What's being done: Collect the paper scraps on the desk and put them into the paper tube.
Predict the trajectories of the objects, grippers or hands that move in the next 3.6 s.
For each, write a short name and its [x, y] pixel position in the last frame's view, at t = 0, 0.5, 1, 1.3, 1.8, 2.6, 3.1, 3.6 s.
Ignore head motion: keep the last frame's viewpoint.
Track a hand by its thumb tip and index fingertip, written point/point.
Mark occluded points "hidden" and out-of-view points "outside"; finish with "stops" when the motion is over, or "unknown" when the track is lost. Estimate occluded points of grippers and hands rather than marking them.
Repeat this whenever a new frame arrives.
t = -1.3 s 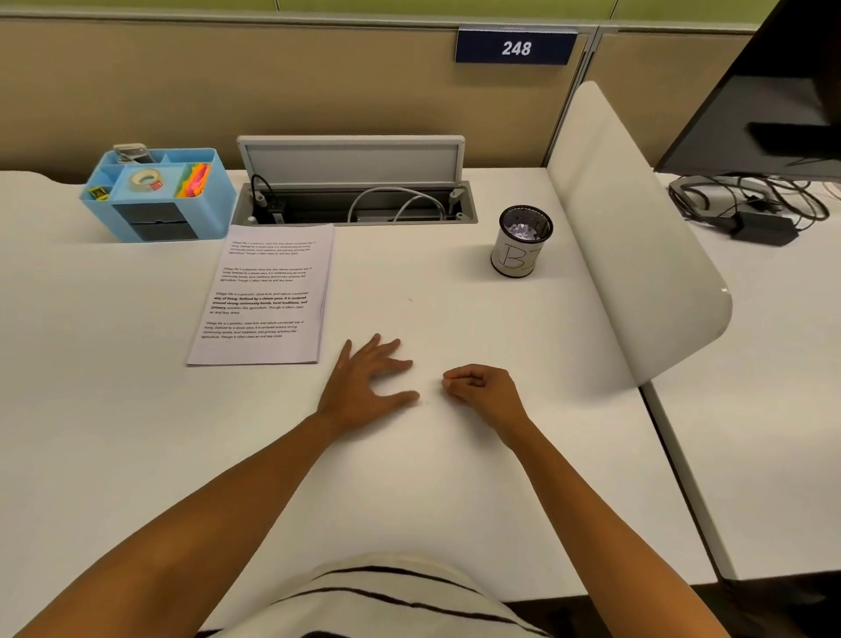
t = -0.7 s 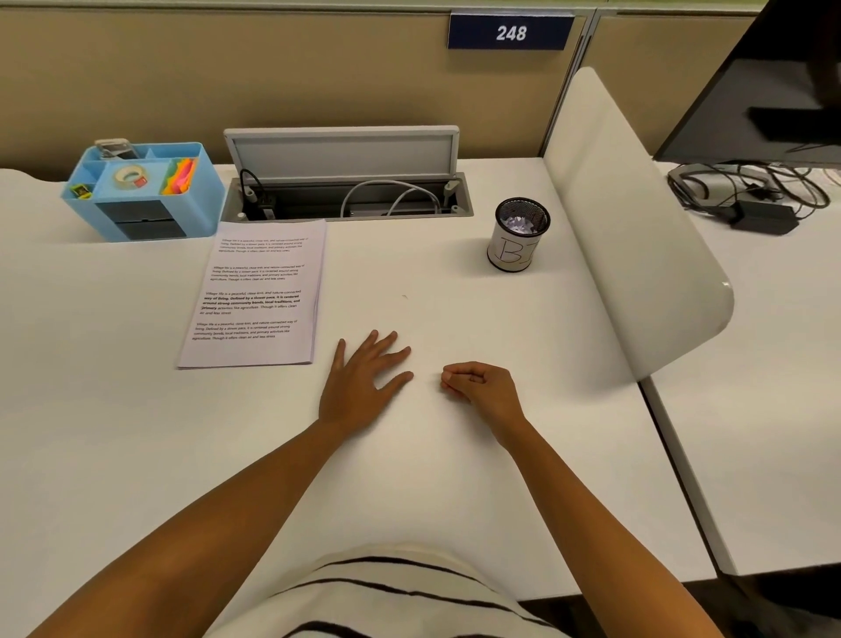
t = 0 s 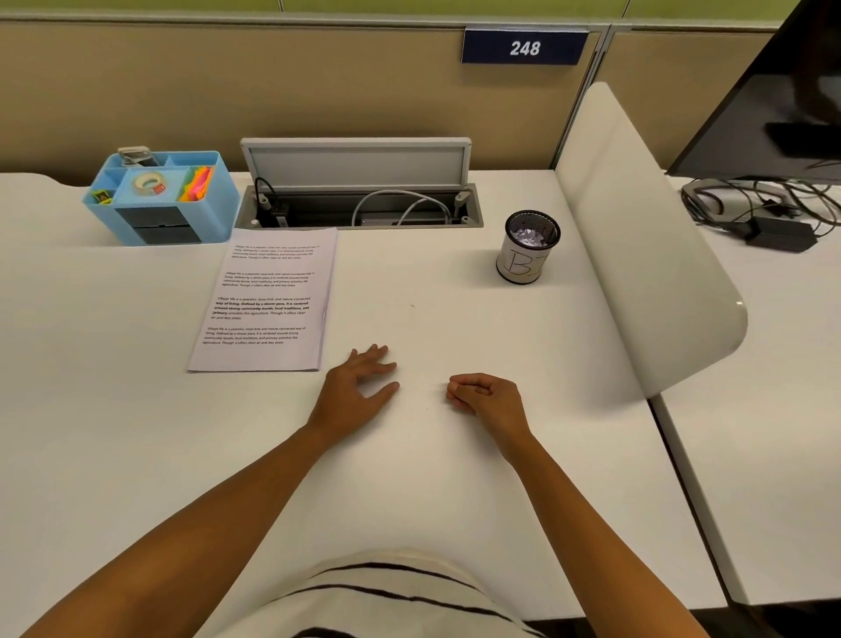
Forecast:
tiny white paper scraps: [448, 385] [447, 386] [441, 377] [467, 352] [536, 250] [532, 216] hidden hidden
left hand: [396, 387]/[395, 366] [405, 384]/[401, 382] [435, 369]/[440, 371] [445, 336]/[456, 327] [420, 319]/[416, 292] [420, 320]/[416, 293] [417, 325]/[415, 293] [399, 348]/[396, 314]
right hand: [453, 387]/[451, 383] [452, 389]/[451, 384] [448, 381]/[442, 376] [475, 357]/[471, 349] [540, 252]/[538, 247] [544, 224]/[533, 217] [492, 344]/[502, 321] [470, 345]/[491, 319]

